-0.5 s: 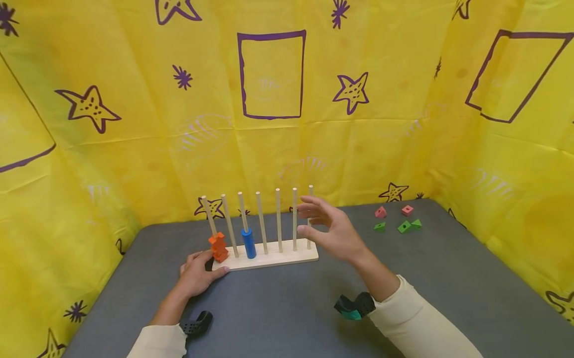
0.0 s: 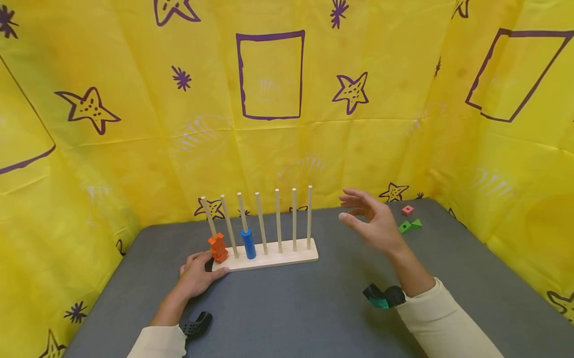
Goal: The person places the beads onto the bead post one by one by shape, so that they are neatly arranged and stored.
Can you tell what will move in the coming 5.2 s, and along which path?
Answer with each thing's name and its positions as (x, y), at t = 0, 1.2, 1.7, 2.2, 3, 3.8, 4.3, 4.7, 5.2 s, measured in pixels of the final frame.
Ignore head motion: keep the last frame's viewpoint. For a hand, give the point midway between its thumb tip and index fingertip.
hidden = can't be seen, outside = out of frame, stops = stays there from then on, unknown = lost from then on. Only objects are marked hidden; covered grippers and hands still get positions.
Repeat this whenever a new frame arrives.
green triangular bead: (380, 227) (380, 227) (380, 227) (382, 231) (382, 224) (365, 199) (337, 185) (309, 177) (284, 180)
right hand: (340, 206) (377, 212) (372, 224) (376, 231) (376, 226) (362, 199) (334, 186) (305, 178) (277, 178)

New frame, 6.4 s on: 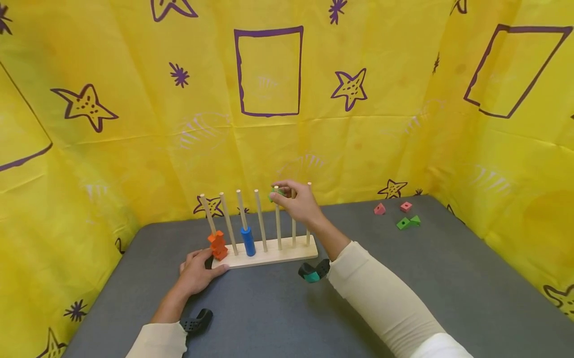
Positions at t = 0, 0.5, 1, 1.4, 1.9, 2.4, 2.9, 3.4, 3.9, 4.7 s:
green triangular bead: (279, 193) (278, 204) (278, 219) (278, 232) (279, 243) (278, 248) stops
right hand: (267, 189) (273, 197) (272, 214) (273, 226) (274, 238) (277, 237) (296, 217) (347, 202) (392, 196) (408, 213)

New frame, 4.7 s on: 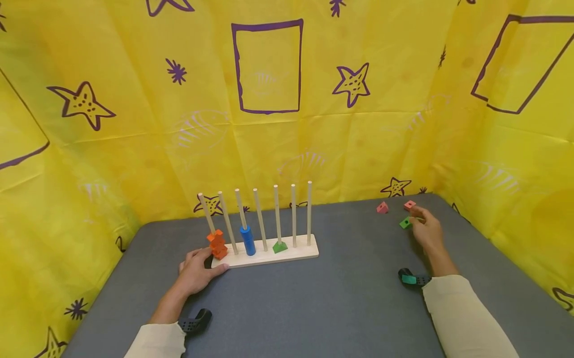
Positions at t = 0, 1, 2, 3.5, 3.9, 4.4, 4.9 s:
green triangular bead: (405, 223) (399, 225) (395, 218) (336, 170) (301, 167) (274, 178) (272, 187)
right hand: (412, 213) (401, 224) (396, 214) (334, 167) (299, 165) (272, 174) (268, 182)

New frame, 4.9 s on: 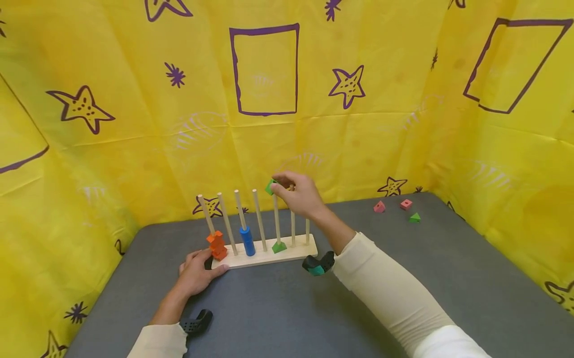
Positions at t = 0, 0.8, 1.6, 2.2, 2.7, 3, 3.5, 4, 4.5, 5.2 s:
green triangular bead: (271, 187) (272, 199) (275, 219) (277, 237) (277, 243) stops
right hand: (267, 182) (271, 194) (272, 219) (274, 236) (276, 237) (283, 228) (309, 210) (361, 190) (409, 183) (419, 197)

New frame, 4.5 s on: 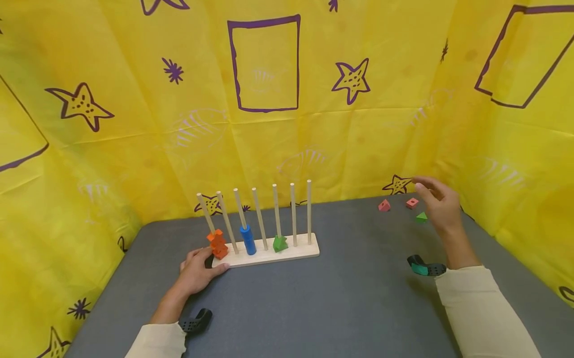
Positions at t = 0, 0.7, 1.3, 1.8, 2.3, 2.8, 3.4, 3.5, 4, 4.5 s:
green triangular bead: (422, 216) (422, 216) (421, 220) (417, 217) (412, 209) (393, 197) (373, 186) (367, 185) (330, 174) (290, 172)
right hand: (416, 182) (425, 196) (419, 218) (418, 212) (407, 209) (391, 198) (373, 188) (368, 186) (331, 176) (288, 169)

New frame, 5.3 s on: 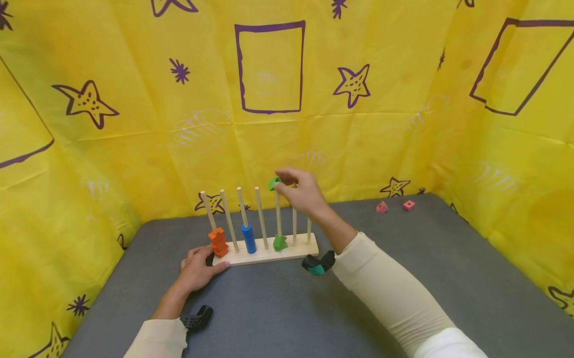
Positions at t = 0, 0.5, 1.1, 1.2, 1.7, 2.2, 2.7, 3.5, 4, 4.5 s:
green triangular bead: (274, 184) (275, 197) (276, 216) (276, 219) (277, 230) stops
right hand: (270, 178) (275, 186) (276, 208) (275, 211) (277, 221) (279, 222) (292, 212) (353, 187) (376, 183) (384, 188)

